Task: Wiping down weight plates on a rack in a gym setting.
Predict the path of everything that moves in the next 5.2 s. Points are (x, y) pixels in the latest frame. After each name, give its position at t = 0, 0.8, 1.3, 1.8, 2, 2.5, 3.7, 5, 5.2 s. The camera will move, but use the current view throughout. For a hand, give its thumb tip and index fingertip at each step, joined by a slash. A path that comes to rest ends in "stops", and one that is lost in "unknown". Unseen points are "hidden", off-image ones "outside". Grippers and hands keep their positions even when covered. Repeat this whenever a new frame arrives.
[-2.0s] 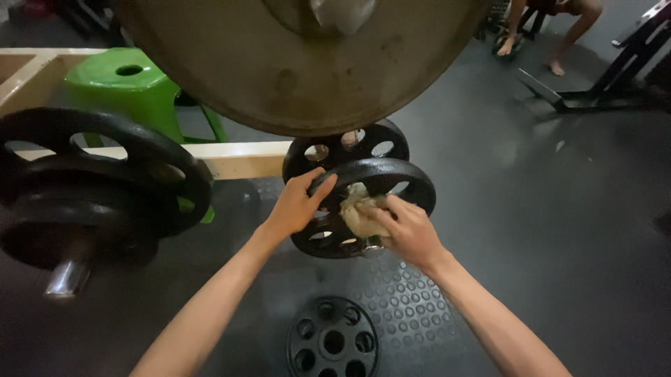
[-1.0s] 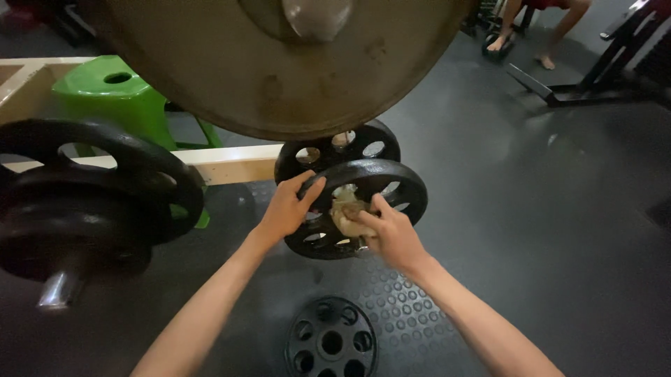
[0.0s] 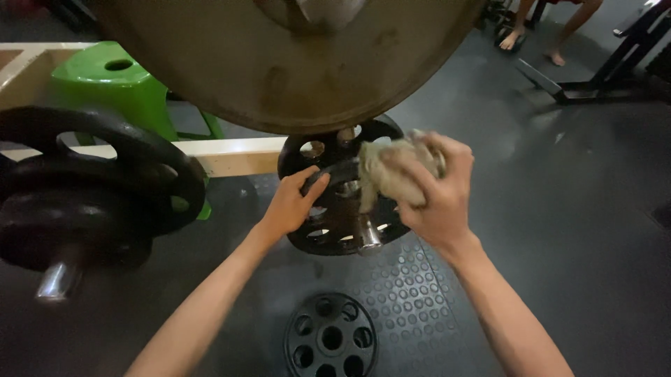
pale green cleaning cloth: (396, 172) (375, 174) (359, 175) (357, 203) (358, 203) (362, 195) (366, 203) (350, 228) (362, 210)
right hand: (384, 195)/(383, 161) (366, 200)/(379, 160) (345, 190)/(364, 155) (351, 222)/(367, 173) (371, 216)/(361, 181) (375, 201)/(373, 192) (383, 213)/(369, 199) (370, 230)/(353, 215) (381, 215)/(369, 202)

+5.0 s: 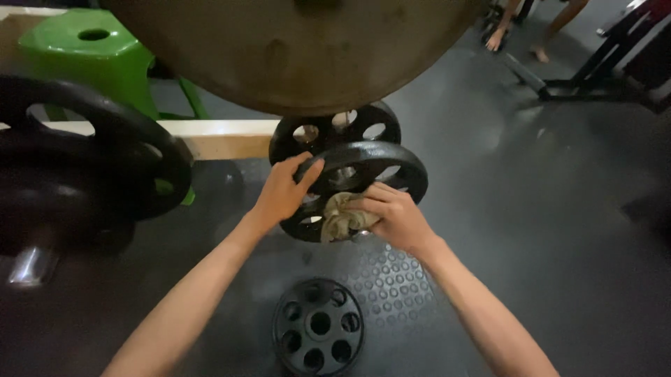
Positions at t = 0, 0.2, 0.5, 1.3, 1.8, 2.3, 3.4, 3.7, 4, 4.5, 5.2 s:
pale green cleaning cloth: (345, 216) (358, 198) (348, 206) (343, 212) (367, 195) (373, 200) (406, 177) (425, 176) (447, 166) (455, 189) (452, 186)
black weight plate with holes: (353, 193) (352, 197) (353, 194) (354, 194) (356, 193) (362, 195) (358, 196) (362, 196) (368, 193) (371, 191) (338, 207)
left hand: (321, 167)/(313, 163) (321, 168)/(310, 159) (318, 167)/(311, 162) (318, 168)/(314, 171) (318, 166)/(316, 171) (322, 168)/(319, 174) (316, 171)/(317, 174) (314, 175)/(314, 173) (316, 174)/(318, 171) (304, 178)/(308, 185) (260, 210)/(269, 202)
right hand: (364, 219)/(348, 203) (377, 203)/(365, 190) (368, 207)/(356, 196) (356, 216)/(346, 202) (390, 202)/(385, 187) (383, 206)/(389, 171) (404, 179)/(404, 139) (402, 176)/(420, 139) (411, 177)/(431, 139) (419, 180)/(451, 156) (434, 189)/(455, 161)

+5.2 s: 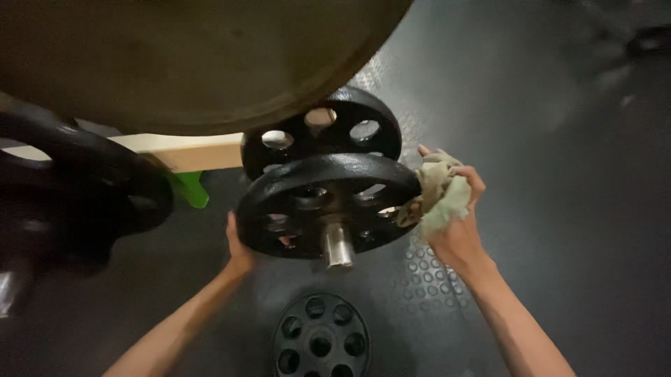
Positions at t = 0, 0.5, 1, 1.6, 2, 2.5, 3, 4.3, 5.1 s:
pale green cleaning cloth: (437, 196) (346, 216) (304, 215) (317, 208) (333, 204) (302, 229) (301, 221) outside outside
black weight plate with holes: (328, 207) (324, 203) (325, 204) (342, 184) (325, 191) (313, 205) (328, 205) hidden hidden
left hand: (238, 217)/(252, 205) (281, 145)/(298, 153) (281, 156)/(292, 171) (277, 155)/(299, 177) (269, 155)/(298, 186) (269, 164)/(293, 164) (280, 173)/(298, 175) outside outside
right hand: (416, 198)/(439, 164) (356, 229)/(336, 207) (322, 224)/(309, 182) (342, 218)/(318, 184) (352, 206)/(331, 198) (326, 245)/(295, 226) (319, 210)/(306, 203) outside unknown

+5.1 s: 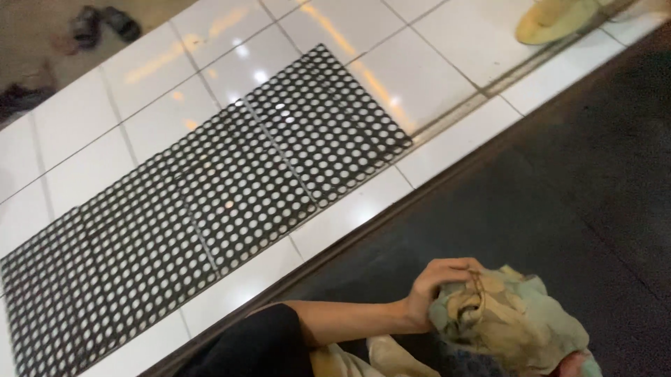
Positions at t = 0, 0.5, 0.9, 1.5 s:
pale green cleaning cloth: (511, 319) outside outside outside
left hand: (458, 274)/(478, 286) outside outside outside

